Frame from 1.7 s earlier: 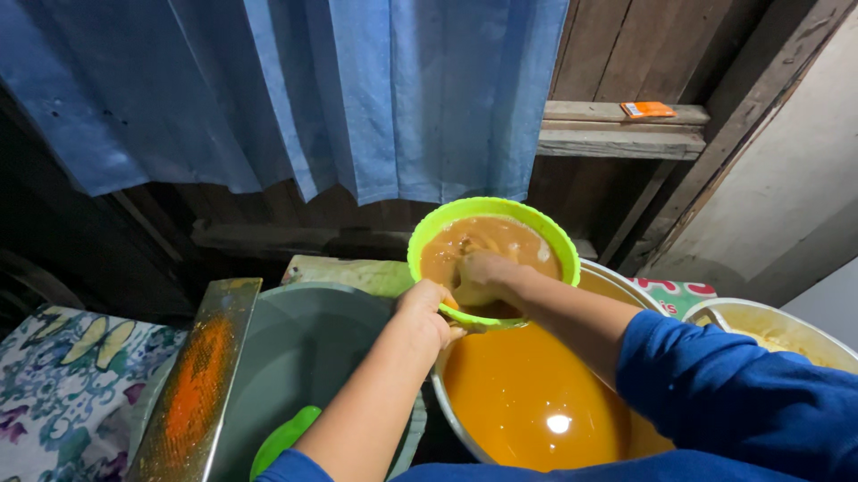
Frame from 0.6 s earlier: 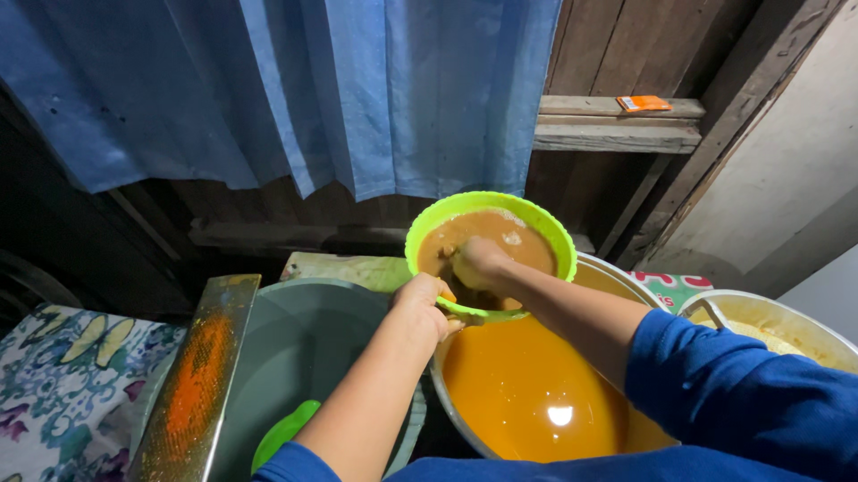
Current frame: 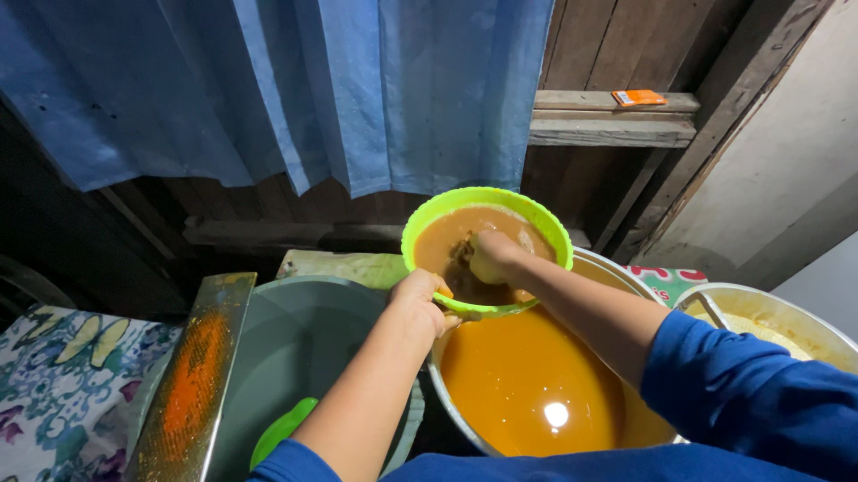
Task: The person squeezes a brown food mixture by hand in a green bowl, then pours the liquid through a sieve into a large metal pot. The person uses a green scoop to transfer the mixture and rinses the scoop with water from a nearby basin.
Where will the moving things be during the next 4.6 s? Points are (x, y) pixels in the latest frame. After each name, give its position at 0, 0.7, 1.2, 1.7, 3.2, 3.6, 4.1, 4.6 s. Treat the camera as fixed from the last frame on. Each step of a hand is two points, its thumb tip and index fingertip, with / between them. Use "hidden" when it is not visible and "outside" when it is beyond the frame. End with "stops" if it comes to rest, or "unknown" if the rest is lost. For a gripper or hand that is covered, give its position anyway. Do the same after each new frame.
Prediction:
lime green plastic bowl: (487, 250) (487, 252) (488, 254) (486, 253) (522, 262) (555, 287) (612, 327) (699, 366)
left hand: (444, 289)/(446, 280) (444, 291)/(446, 281) (445, 290)/(450, 279) (443, 291)/(445, 282) (469, 301)/(468, 285) (501, 330)/(497, 304) (552, 365)/(546, 343) (634, 419)/(607, 379)
right hand: (469, 255)/(473, 258) (484, 265)/(480, 253) (453, 267)/(462, 258) (464, 303)/(459, 294) (511, 257)/(505, 262) (551, 289)/(546, 288) (595, 340)/(589, 325) (677, 369)/(669, 353)

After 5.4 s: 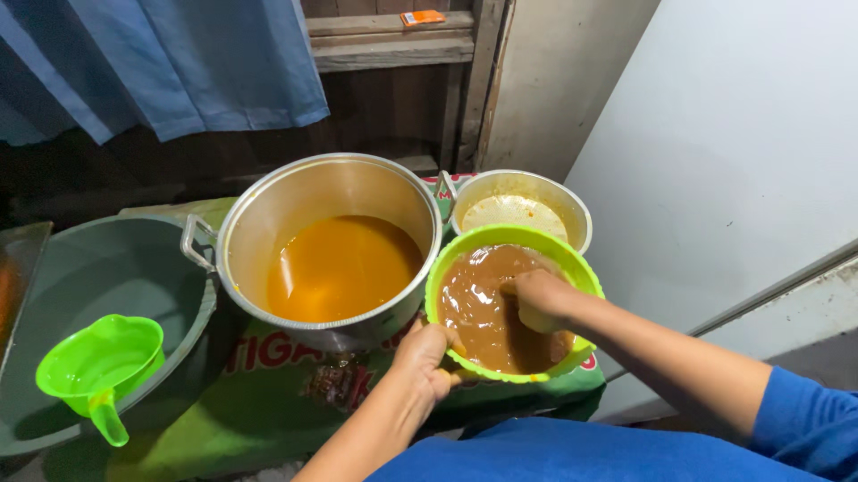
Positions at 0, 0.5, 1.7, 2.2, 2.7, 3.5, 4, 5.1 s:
lime green plastic bowl: (513, 303) (504, 342) (491, 337) (486, 334) (486, 341) stops
left hand: (459, 345)/(449, 307) (456, 379)/(449, 344) (458, 373)/(452, 352) (456, 381)/(408, 327) (464, 386)/(414, 318) (463, 392)/(414, 320) (462, 397)/(413, 319) (465, 403)/(411, 320)
right hand: (526, 304)/(504, 299) (503, 338)/(495, 333) (473, 390)/(478, 381) (485, 335)/(492, 340) (479, 338)/(493, 333) (469, 332)/(486, 329) (461, 369)/(475, 355) (466, 362)/(465, 352)

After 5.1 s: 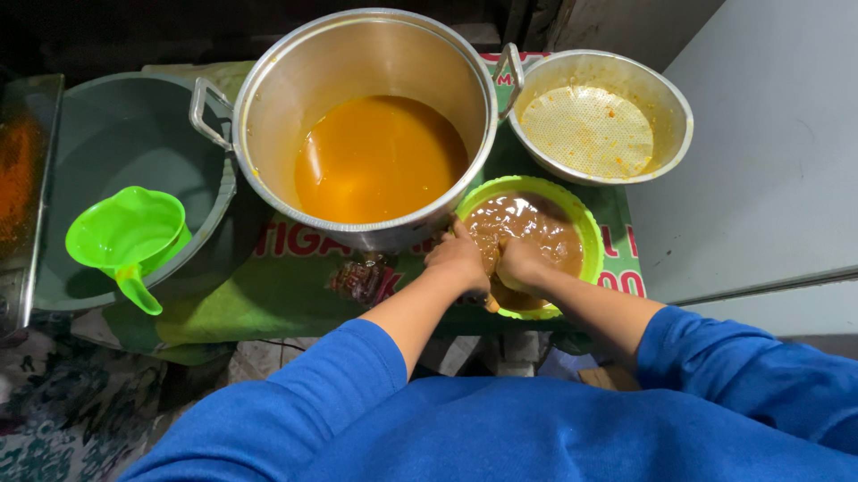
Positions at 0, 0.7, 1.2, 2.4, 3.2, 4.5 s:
right hand: (499, 265)/(499, 255) (518, 261)/(516, 263) (515, 257)/(506, 248) (498, 250)/(507, 250) (507, 288)/(520, 273) (513, 257)/(509, 264)

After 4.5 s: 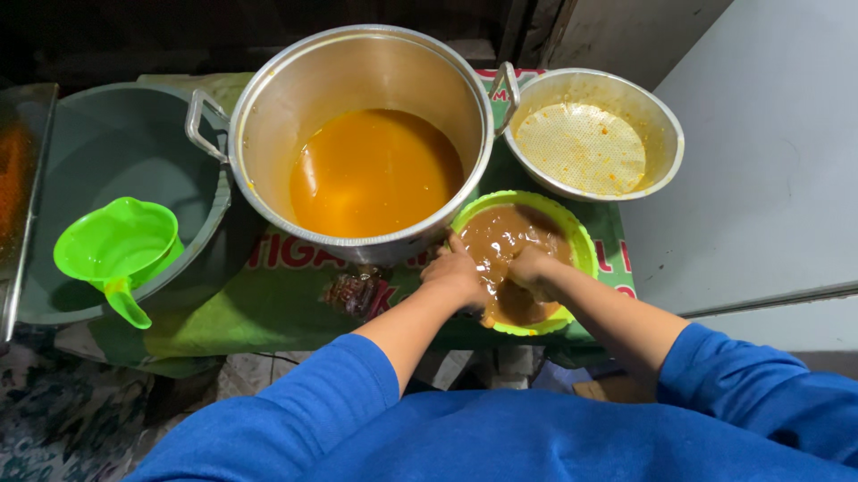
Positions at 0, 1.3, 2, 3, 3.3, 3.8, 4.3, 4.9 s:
right hand: (509, 270)/(505, 276) (504, 267)/(506, 265) (508, 274)/(501, 272) (494, 296)/(502, 274) (504, 310)/(520, 300) (498, 299)/(505, 294) (501, 269)/(499, 270) (508, 271)/(515, 266)

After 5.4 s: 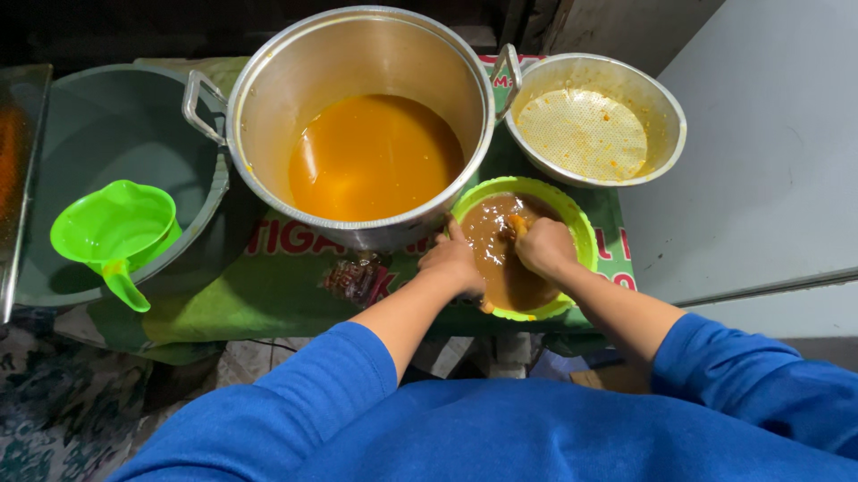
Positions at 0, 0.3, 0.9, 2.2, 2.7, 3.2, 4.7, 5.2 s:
round metal sieve: (594, 120) (594, 120) (594, 120) (594, 120) (594, 120) (597, 121) (638, 77) (399, 20)
left hand: (486, 298)/(441, 213) (486, 297)/(444, 215) (487, 299)/(441, 212) (487, 291)/(448, 217) (578, 163)/(560, 176) (565, 157)/(559, 157) (414, 150)/(407, 147) (351, 82)/(361, 90)
right hand: (525, 233)/(533, 241) (531, 258)/(532, 259) (503, 253)/(508, 239) (534, 245)/(540, 231) (550, 261)/(569, 251) (570, 260)/(599, 264) (614, 139)/(596, 148) (458, 101)/(449, 120)

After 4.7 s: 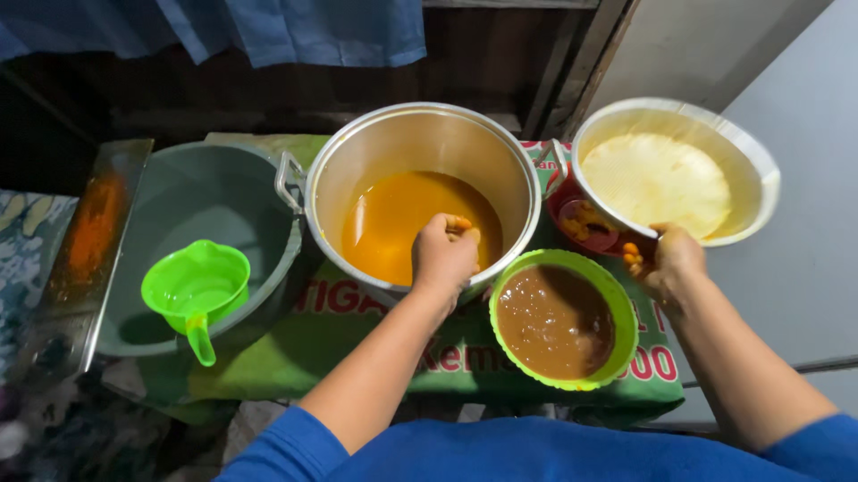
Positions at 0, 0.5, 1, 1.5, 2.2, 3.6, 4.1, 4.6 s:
round metal sieve: (674, 171) (470, 125) (426, 186) (431, 181) (433, 184) (439, 189) stops
green plastic scoop with handle: (196, 287) (196, 287) (196, 287) (196, 287) (214, 264) (591, 234) (589, 281) (564, 299)
left hand: (476, 232)/(468, 229) (429, 175)/(430, 179) (405, 225)/(402, 209) (397, 251)/(395, 240) (412, 235)/(408, 225) (407, 235)/(393, 215) (400, 235)/(395, 210) (401, 237)/(397, 217)
right hand: (654, 225)/(637, 233) (517, 191)/(506, 206) (421, 187)/(436, 181) (179, 314)/(211, 290) (251, 267)/(256, 284) (637, 229)/(644, 208) (574, 306)/(570, 283) (569, 312)/(581, 290)

